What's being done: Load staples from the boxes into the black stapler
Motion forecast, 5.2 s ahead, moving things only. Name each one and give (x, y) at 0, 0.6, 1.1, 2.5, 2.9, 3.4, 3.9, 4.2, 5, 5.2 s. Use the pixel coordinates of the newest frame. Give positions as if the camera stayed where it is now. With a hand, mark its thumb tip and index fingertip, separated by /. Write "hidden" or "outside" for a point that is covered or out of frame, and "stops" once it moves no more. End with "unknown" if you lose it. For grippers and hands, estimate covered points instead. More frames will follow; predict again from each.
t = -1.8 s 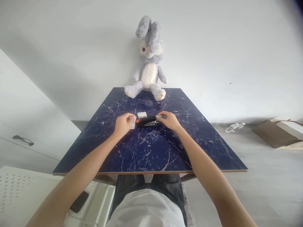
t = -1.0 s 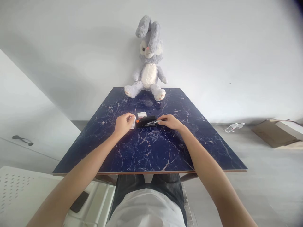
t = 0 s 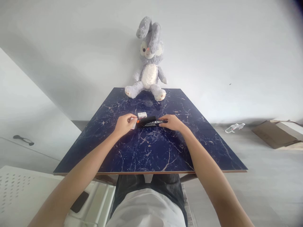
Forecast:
black stapler with orange tip: (149, 121) (149, 121) (149, 121) (149, 121) (149, 121) (149, 121) (149, 122) (147, 121) (154, 122) (155, 122)
red and white staple box: (134, 123) (142, 130) (144, 123) (138, 123) (139, 122) (138, 119) hidden hidden (130, 118) (145, 116)
left hand: (136, 119)/(137, 119) (142, 123)/(144, 115) (146, 131)/(147, 115) (139, 125)/(141, 116) (143, 123)/(140, 114) (141, 121)/(139, 112) (138, 119)/(138, 116) (139, 119)/(140, 117) (132, 122)/(133, 112) (145, 120)/(149, 112)
right hand: (159, 122)/(158, 120) (143, 129)/(141, 125) (148, 122)/(149, 120) (143, 128)/(140, 118) (145, 127)/(142, 115) (157, 116)/(155, 110) (157, 121)/(157, 118) (152, 126)/(154, 114) (161, 125)/(159, 121) (161, 125)/(160, 121)

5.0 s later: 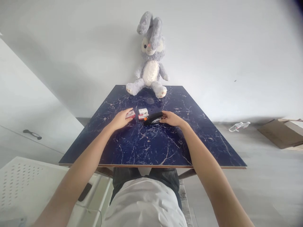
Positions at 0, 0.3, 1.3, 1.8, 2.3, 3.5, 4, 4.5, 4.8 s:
red and white staple box: (130, 114) (145, 113) (144, 115) (144, 116) (144, 117) (145, 121) (146, 121) (147, 124) (148, 124)
red and white staple box: (143, 117) (143, 117) (143, 117) (143, 117) (143, 117) (144, 125) (144, 124) (146, 129) (147, 129)
small white staple box: (143, 112) (143, 112) (143, 112) (152, 111) (152, 111) (149, 114) stops
left hand: (133, 118)/(134, 108) (145, 116)/(149, 108) (141, 110)/(148, 103) (154, 106)/(154, 111) (153, 112)/(153, 111) (146, 130)/(148, 116) (146, 127)/(146, 124) (147, 132)/(143, 129) (149, 132)/(143, 128)
right hand: (161, 121)/(158, 117) (161, 121)/(159, 118) (160, 120)/(159, 116) (160, 119)/(158, 113) (159, 118)/(158, 116) (158, 119)/(155, 109) (159, 119)/(154, 111) stops

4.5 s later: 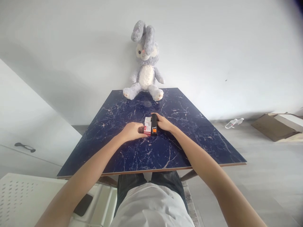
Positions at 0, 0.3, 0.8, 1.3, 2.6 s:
black stapler with orange tip: (154, 124) (154, 125) (155, 124) (155, 124) (179, 106)
red and white staple box: (147, 127) (148, 128) (148, 126) (148, 127) (173, 109)
red and white staple box: (147, 133) (148, 133) (149, 133) (149, 132) (174, 112)
small white staple box: (148, 120) (148, 119) (148, 119) (148, 119) (171, 105)
left hand: (148, 136)/(143, 133) (149, 136)/(144, 132) (146, 134)/(139, 133) (150, 138)/(144, 115) (176, 116)/(170, 105)
right hand: (157, 122)/(151, 114) (157, 122)/(152, 114) (157, 122)/(153, 113) (158, 122)/(153, 114) (181, 116)/(179, 112)

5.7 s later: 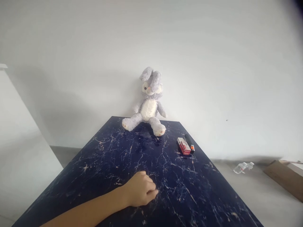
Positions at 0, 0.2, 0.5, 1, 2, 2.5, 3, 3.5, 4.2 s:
black stapler with orange tip: (189, 143) (189, 143) (189, 142) (180, 140) (108, 152) (107, 156) (109, 160) (110, 161) (105, 164)
red and white staple box: (185, 147) (185, 147) (185, 147) (176, 148) (97, 157) (97, 159) (97, 159) (98, 158) (102, 156)
red and white staple box: (185, 151) (185, 151) (185, 151) (176, 153) (126, 161) (92, 167) hidden hidden hidden
small white staple box: (181, 141) (181, 141) (181, 141) (172, 140) (105, 146) (106, 147) (108, 146) stops
left hand: (155, 191)/(146, 194) (155, 189)/(146, 194) (140, 194)/(129, 203) (141, 190)/(132, 198) (103, 162)/(101, 144) (102, 169)/(105, 149) (99, 166)/(103, 147) (99, 168)/(103, 147) (101, 156)/(101, 157)

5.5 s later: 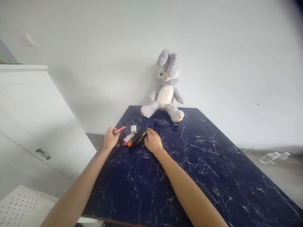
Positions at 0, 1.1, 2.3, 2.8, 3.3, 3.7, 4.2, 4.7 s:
red and white staple box: (119, 130) (122, 130) (126, 137) (128, 139) stops
left hand: (120, 133)/(117, 132) (125, 129)/(125, 127) (122, 127)/(129, 137) (126, 130)/(131, 138) (127, 129)/(132, 139) (126, 129)/(131, 135) stops
right hand: (148, 137)/(145, 131) (149, 133)/(147, 131) (129, 131)/(127, 129) (131, 130)/(129, 128) (133, 130)/(130, 130) (131, 132)/(128, 131) stops

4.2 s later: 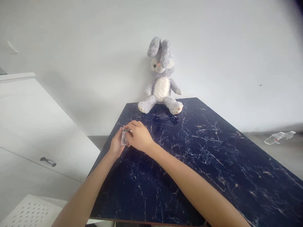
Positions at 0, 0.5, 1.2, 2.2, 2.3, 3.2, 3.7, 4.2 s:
left hand: (122, 127)/(128, 132) (124, 128)/(129, 133) (124, 128)/(130, 131) (125, 129)/(133, 136) (123, 128)/(132, 134) (120, 126)/(130, 128) (122, 126)/(132, 127) (118, 129)/(123, 127)
right hand: (130, 133)/(124, 129) (130, 132)/(126, 131) (129, 131)/(125, 131) (131, 132)/(127, 136) (130, 132)/(126, 135) (130, 135)/(123, 132) (127, 130)/(126, 133) (142, 124)/(140, 121)

